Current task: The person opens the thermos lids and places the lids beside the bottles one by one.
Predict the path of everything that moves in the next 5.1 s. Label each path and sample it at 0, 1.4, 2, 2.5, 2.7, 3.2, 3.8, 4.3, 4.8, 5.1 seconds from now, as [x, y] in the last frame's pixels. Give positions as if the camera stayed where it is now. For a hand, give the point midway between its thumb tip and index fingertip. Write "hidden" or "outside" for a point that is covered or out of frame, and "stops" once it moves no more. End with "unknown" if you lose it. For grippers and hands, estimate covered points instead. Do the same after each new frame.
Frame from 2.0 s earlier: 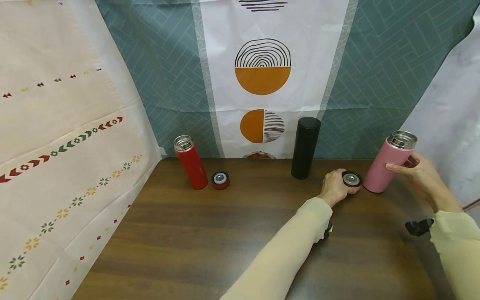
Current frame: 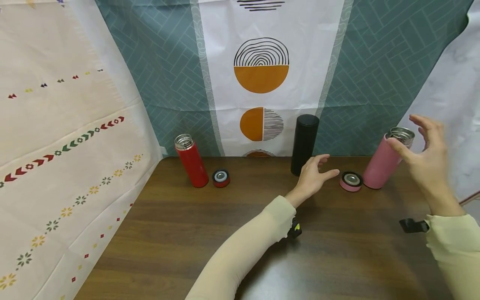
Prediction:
left hand: [333, 163] [281, 155] [283, 151] [285, 148] [286, 147] [289, 144] [296, 142] [300, 142] stops
right hand: [399, 127] [325, 141] [324, 137] [324, 135] [324, 133] [324, 130] [323, 128] stops

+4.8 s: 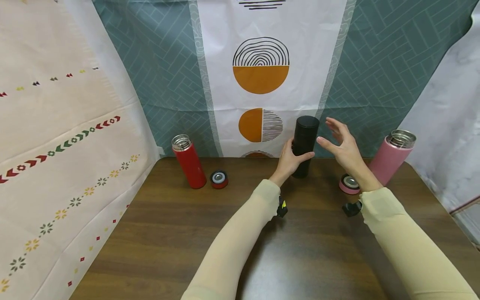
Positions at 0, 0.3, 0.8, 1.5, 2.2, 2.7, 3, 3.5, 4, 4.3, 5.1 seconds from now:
black thermos bottle: [303, 152] [303, 152] [302, 151] [297, 153] [286, 165] [278, 174] [277, 180] [274, 192] [275, 201] stops
black thermos lid: [307, 124] [307, 124] [305, 124] [299, 124] [288, 133] [280, 142] [280, 149] [276, 160] [278, 169] [280, 174] [277, 176]
left hand: [302, 143] [303, 143] [302, 144] [297, 145] [285, 155] [279, 166] [277, 171] [275, 182] [277, 191] [278, 193] [275, 195]
right hand: [323, 128] [323, 128] [321, 126] [317, 126] [303, 136] [291, 146] [286, 151] [278, 160] [275, 169] [272, 172] [269, 176]

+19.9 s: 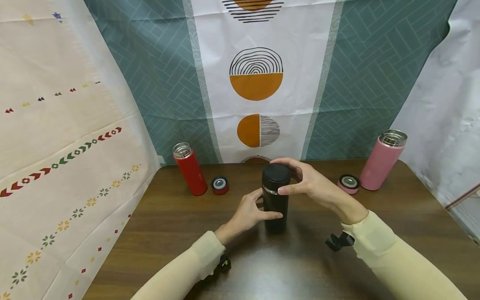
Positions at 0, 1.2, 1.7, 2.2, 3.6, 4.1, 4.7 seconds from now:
black thermos bottle: [275, 206] [276, 205] [273, 202] [258, 197] [199, 190] [185, 190] [176, 193]
black thermos lid: [276, 175] [290, 167] [302, 169] [300, 171] [255, 194] [232, 197] [215, 205]
left hand: [278, 202] [278, 200] [274, 196] [258, 189] [198, 185] [183, 183] [173, 185]
right hand: [273, 176] [287, 166] [297, 167] [297, 169] [252, 192] [228, 197] [212, 206]

